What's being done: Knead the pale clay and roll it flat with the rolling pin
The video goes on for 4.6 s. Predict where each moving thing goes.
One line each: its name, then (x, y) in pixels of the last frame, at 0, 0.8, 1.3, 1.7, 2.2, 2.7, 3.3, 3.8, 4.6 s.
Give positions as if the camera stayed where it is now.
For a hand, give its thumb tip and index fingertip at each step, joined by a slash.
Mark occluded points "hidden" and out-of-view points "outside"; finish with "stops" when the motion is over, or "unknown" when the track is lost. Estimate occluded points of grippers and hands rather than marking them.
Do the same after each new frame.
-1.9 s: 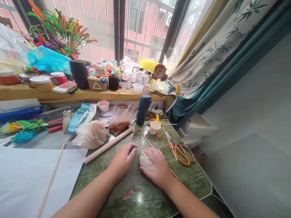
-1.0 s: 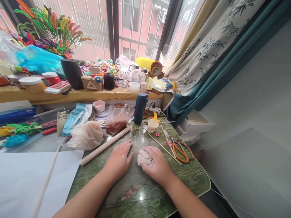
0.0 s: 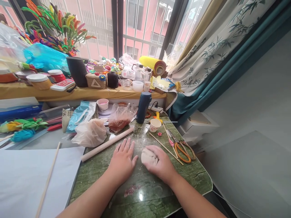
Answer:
pale clay lump: (149, 157) (142, 154) (143, 155) (155, 144) (144, 151) (143, 151) (148, 146) (150, 147) (144, 158)
right hand: (145, 164)/(146, 148) (141, 160)/(141, 145) (142, 156)/(144, 144) (148, 150)/(157, 136) (142, 157)/(143, 144) (142, 157)/(141, 144) (151, 144)/(152, 136) (145, 147)/(145, 138) (150, 155)/(146, 149)

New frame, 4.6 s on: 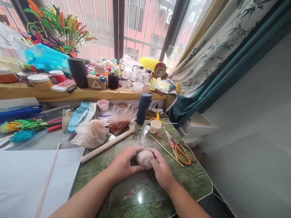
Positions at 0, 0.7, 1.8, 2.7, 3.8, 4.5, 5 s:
pale clay lump: (145, 159) (141, 155) (143, 152) (145, 152) (146, 161) (144, 158) (141, 153)
left hand: (143, 169)/(146, 150) (130, 141)/(132, 141) (137, 151)/(137, 147) (132, 155)/(137, 145) (141, 169)/(147, 152) (138, 154)/(140, 148) (133, 144)/(135, 144)
right hand: (150, 156)/(146, 150) (139, 161)/(141, 144) (138, 158)/(143, 140) (141, 157)/(144, 144) (151, 153)/(141, 149) (138, 167)/(138, 150) (136, 157)/(136, 150)

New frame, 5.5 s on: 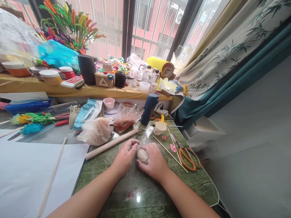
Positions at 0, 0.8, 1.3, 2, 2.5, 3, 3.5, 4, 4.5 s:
pale clay lump: (143, 156) (145, 157) (146, 152) (147, 150) (144, 153) (147, 154) (144, 158) stops
left hand: (137, 143)/(139, 143) (146, 170)/(147, 145) (146, 166)/(143, 143) (138, 145)/(141, 143) (138, 146)/(141, 143) (150, 173)/(145, 142) (149, 171)/(146, 143) (149, 174)/(149, 152) (148, 164)/(150, 151)
right hand: (139, 160)/(140, 150) (149, 153)/(146, 147) (148, 150)/(148, 142) (144, 153)/(148, 139) (141, 160)/(141, 144) (158, 153)/(151, 147) (173, 151)/(169, 145) (173, 155)/(169, 154) unknown

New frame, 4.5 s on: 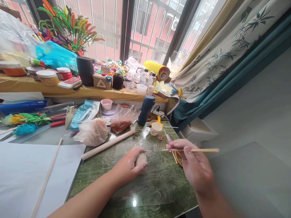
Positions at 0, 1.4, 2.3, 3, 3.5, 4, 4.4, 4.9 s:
thin wooden chopstick: hidden (153, 148) (150, 146) (168, 137) (161, 134) (148, 141) (150, 143) (180, 133)
left hand: (145, 165)/(147, 152) (147, 172)/(149, 154) (147, 173)/(148, 151) (147, 176)/(146, 152) (148, 177)/(145, 152) (148, 176)/(147, 152) (148, 180)/(147, 151) (148, 177)/(145, 155)

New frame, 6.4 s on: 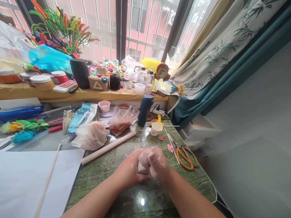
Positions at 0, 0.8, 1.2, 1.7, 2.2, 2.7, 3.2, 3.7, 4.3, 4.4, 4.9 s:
thin wooden chopstick: (150, 157) (180, 113) (168, 118) (174, 134) (150, 143) (162, 141) (174, 115) (173, 119) (165, 143) (166, 147) (154, 154)
right hand: (154, 152)/(155, 166) (183, 106)/(176, 111) (168, 112)/(165, 118) (186, 123)/(178, 132) (149, 143)/(149, 152) (159, 139)/(155, 146) (174, 110)/(170, 116) (177, 110)/(174, 116) (175, 131)/(169, 139) (168, 140)/(162, 147) (151, 156)/(149, 163)

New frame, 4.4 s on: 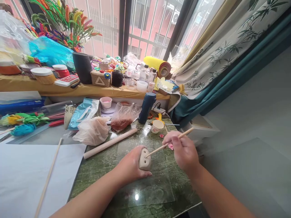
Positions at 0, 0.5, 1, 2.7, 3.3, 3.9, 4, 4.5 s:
thin wooden chopstick: (169, 143) (156, 150) (179, 114) (153, 152) (176, 114) (187, 128) (180, 137) (168, 146)
right hand: (171, 136)/(164, 143) (154, 151)/(151, 158) (183, 107)/(178, 112) (150, 154)/(149, 163) (177, 108)/(172, 115) (199, 119)/(191, 126) (193, 126)/(186, 133) (167, 142)/(161, 150)

